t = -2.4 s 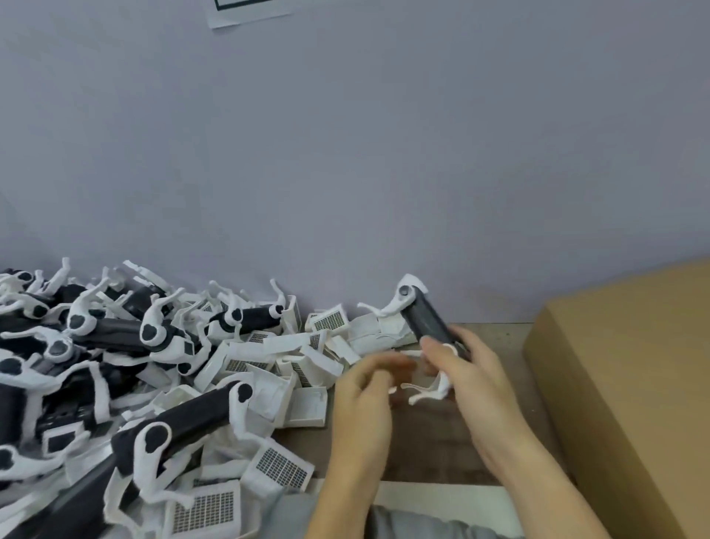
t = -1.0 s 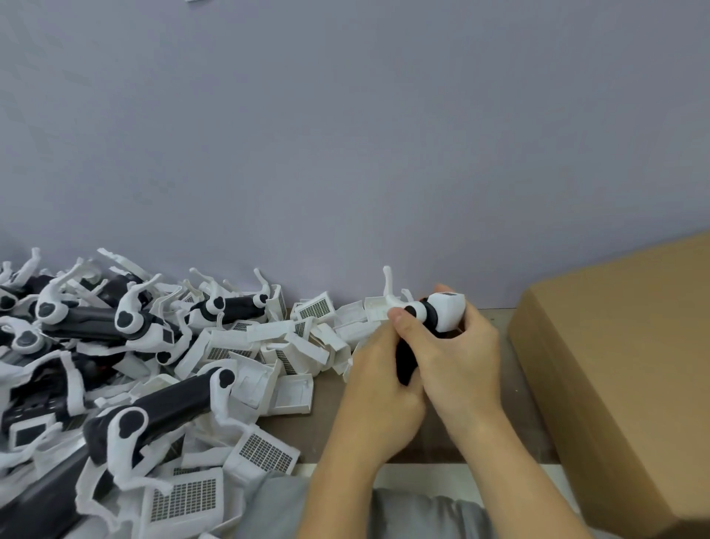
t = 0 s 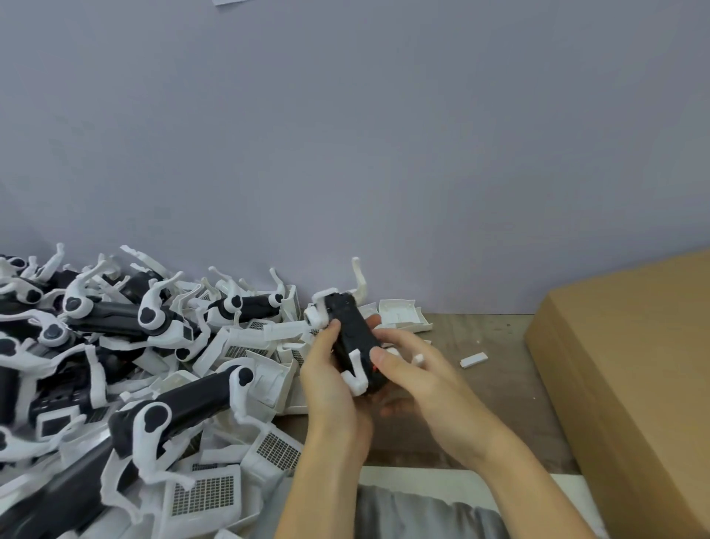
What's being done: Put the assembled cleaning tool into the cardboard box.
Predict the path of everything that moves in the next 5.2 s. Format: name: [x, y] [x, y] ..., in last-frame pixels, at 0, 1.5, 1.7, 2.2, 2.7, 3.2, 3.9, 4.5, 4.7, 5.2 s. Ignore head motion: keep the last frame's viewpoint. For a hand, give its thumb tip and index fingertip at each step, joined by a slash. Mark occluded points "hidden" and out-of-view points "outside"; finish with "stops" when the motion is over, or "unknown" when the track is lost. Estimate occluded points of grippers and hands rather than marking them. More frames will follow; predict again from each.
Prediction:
black and white robot dog toy: [354, 339] [359, 339] [359, 339] [326, 339] [317, 342] [369, 343] [392, 353] [396, 349] [417, 350] [407, 344]
white grille cover: hidden hidden hidden [380, 374] [389, 374] [446, 355] [401, 329] [398, 341] [421, 352] [407, 345]
left hand: [345, 318]/[382, 316] [350, 324]/[374, 319] [351, 325]/[379, 318] [319, 316]/[320, 302] [314, 311]/[318, 301] [378, 327]/[361, 325] [376, 314]/[414, 329] [393, 317]/[407, 315] [421, 330]/[429, 326] [398, 320]/[417, 328]
right hand: [366, 351]/[359, 335] [374, 376]/[355, 337] [377, 385]/[351, 341] [396, 348]/[391, 314] [388, 376]/[390, 385] [454, 339]/[462, 309] [393, 332]/[379, 314] [414, 321]/[406, 313] [425, 313]/[396, 330] [418, 309]/[394, 331]

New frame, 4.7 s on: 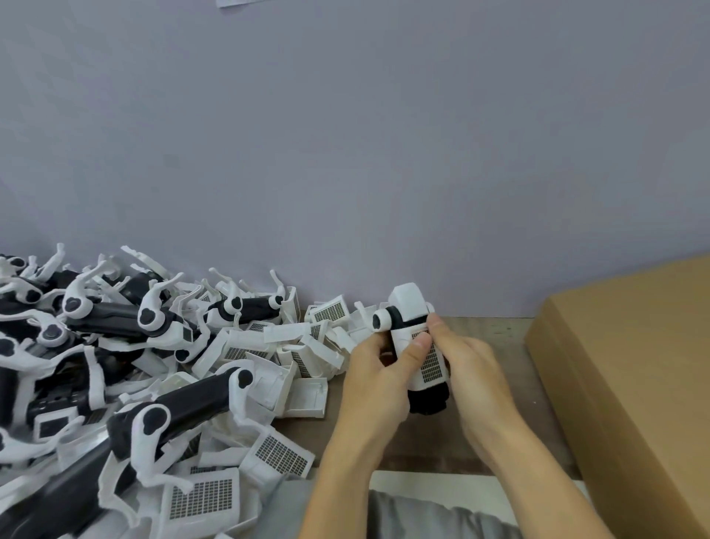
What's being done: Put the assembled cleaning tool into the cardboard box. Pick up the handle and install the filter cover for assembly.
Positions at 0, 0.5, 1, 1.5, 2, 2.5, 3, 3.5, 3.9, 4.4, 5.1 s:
black and white robot dog toy: [417, 353] [407, 347] [402, 342] [398, 343] [412, 329] outside hidden hidden hidden hidden hidden
white grille cover: [422, 356] [408, 348] [404, 342] [399, 336] [421, 320] hidden hidden hidden hidden hidden hidden
black and white robot dog toy: [252, 308] [252, 308] [252, 308] [252, 308] [252, 308] [252, 308] [252, 308] [252, 308] [258, 301] [361, 242] [441, 329]
left hand: [422, 333]/[429, 329] [399, 323]/[418, 331] [387, 328]/[409, 324] [401, 338]/[414, 336] [365, 314]/[394, 333] [340, 327]/[369, 332] [367, 331]/[387, 325] [288, 279]/[283, 271] [251, 300]/[248, 298] [363, 232]/[365, 222] [392, 365]/[433, 322]
right hand: [425, 316]/[397, 333] [419, 312]/[395, 334] [399, 333]/[388, 326] [406, 329]/[397, 333] [398, 336]/[424, 347] outside [435, 336]/[410, 344] [410, 357]/[385, 352] [408, 355]/[384, 350] [426, 343]/[402, 338] [451, 310]/[415, 322]

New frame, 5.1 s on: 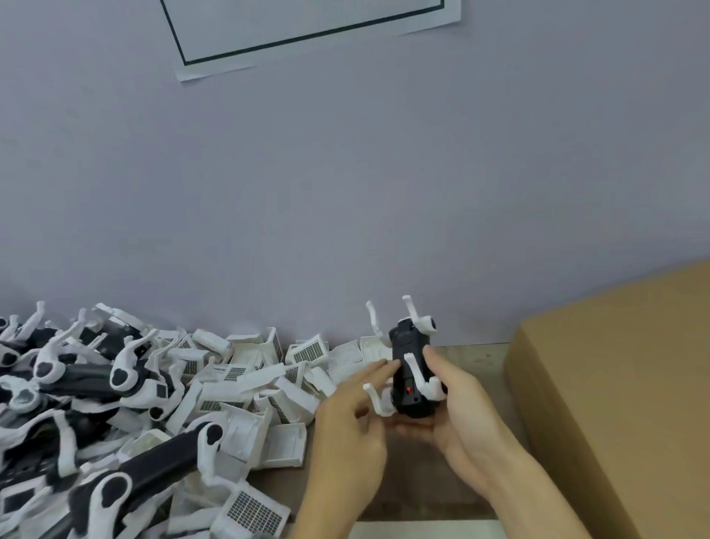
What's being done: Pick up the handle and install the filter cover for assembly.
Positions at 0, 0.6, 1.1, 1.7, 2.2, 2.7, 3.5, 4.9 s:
black and white robot dog toy: [412, 367] [344, 365] [352, 376] [359, 369] [407, 379] [394, 380] [312, 378] [343, 366]
left hand: [367, 406]/[402, 361] [353, 358]/[367, 357] [365, 356]/[375, 371] [389, 374]/[385, 361] [402, 397]/[413, 365] [407, 401]/[406, 376] [319, 355]/[336, 353] [343, 359]/[354, 342]
right hand: [419, 347]/[386, 360] [336, 409]/[359, 340] [347, 430]/[338, 385] [365, 402]/[356, 370] [389, 402]/[411, 341] [398, 379]/[411, 340] [395, 370]/[371, 393] [367, 405]/[342, 390]

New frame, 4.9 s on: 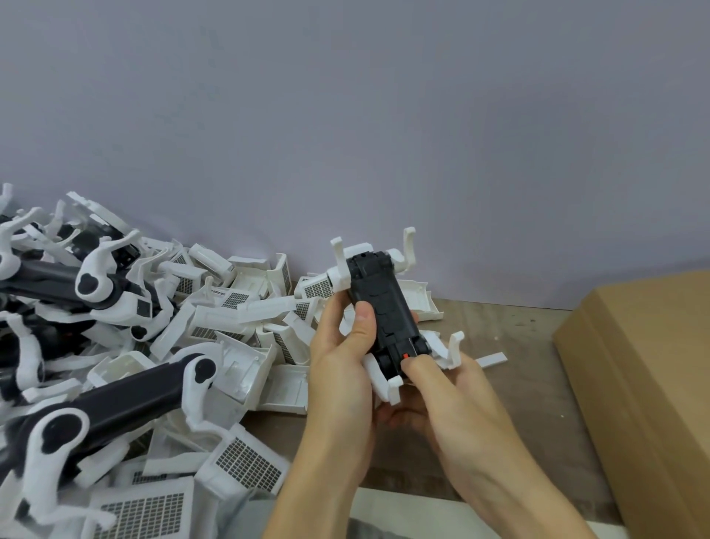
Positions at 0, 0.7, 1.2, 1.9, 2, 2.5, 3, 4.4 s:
black and white robot dog toy: [384, 313] [385, 311] [250, 281] [328, 302] [363, 311] [446, 350] [355, 312] [430, 332]
white grille cover: hidden hidden hidden [429, 387] [446, 409] [428, 497] [428, 497] [430, 331]
left hand: [378, 304]/[389, 284] [380, 301]/[382, 274] [282, 255]/[282, 260] [336, 276]/[336, 282] [392, 306]/[359, 293] [427, 313]/[461, 306] [346, 302]/[349, 290] [434, 303]/[429, 307]
right hand: [400, 363]/[370, 341] [405, 363]/[375, 340] [332, 388]/[309, 408] [442, 371]/[412, 331] [448, 381]/[416, 331] [432, 307]/[444, 266] [412, 535]/[385, 463] [441, 309]/[431, 319]

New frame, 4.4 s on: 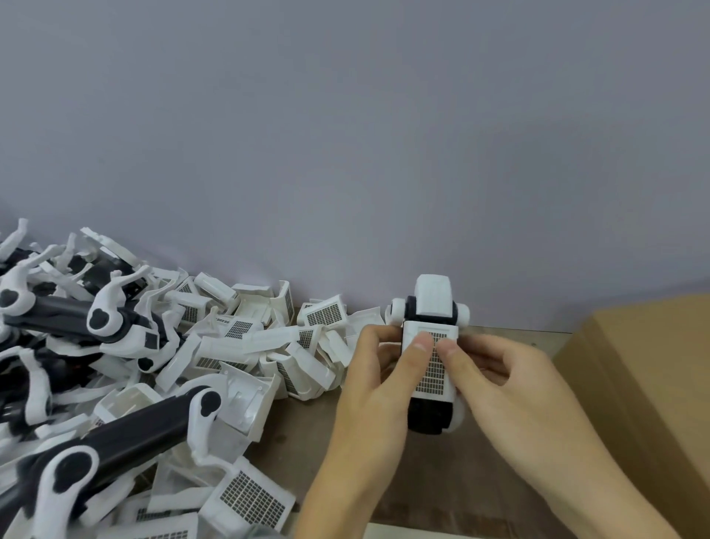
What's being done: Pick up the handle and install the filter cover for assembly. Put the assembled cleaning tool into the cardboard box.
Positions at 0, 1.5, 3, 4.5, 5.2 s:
black and white robot dog toy: [430, 361] [448, 341] outside hidden hidden
white grille cover: [429, 361] [457, 338] outside hidden hidden
black and white robot dog toy: [58, 316] [58, 316] hidden [86, 266] [375, 357]
left hand: [433, 333]/[429, 336] [397, 312]/[428, 346] [376, 317]/[398, 320] [90, 300]/[98, 258] [347, 338]/[377, 348]
right hand: [440, 338]/[431, 347] [423, 353]/[422, 339] outside [405, 395]/[386, 391] [437, 353]/[400, 360]

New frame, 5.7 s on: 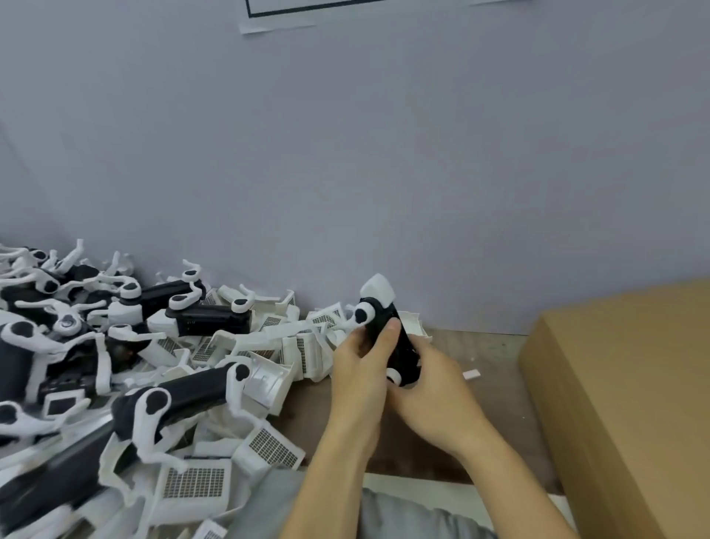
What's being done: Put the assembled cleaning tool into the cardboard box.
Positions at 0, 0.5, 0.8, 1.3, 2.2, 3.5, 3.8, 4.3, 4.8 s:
black and white robot dog toy: [390, 339] [387, 332] [429, 350] [349, 348] [367, 330] [350, 337] [347, 348] [349, 347] [382, 341]
white grille cover: [414, 326] [414, 326] [414, 326] [414, 326] [414, 326] [414, 326] [399, 325] [410, 328] [473, 347]
left hand: [394, 324]/[401, 322] [405, 343]/[391, 318] [425, 373]/[435, 339] [334, 309]/[353, 314] [350, 321]/[376, 320] [350, 316]/[369, 322] [355, 320]/[365, 327] [343, 326]/[358, 330] [404, 325]/[377, 325]
right hand: [376, 376]/[377, 350] [405, 357]/[402, 309] [414, 325]/[433, 317] [435, 330]/[424, 318] [386, 356]/[369, 344] [402, 348]/[371, 350] [423, 330]/[408, 322] [409, 306]/[406, 318] [496, 333]/[472, 332]

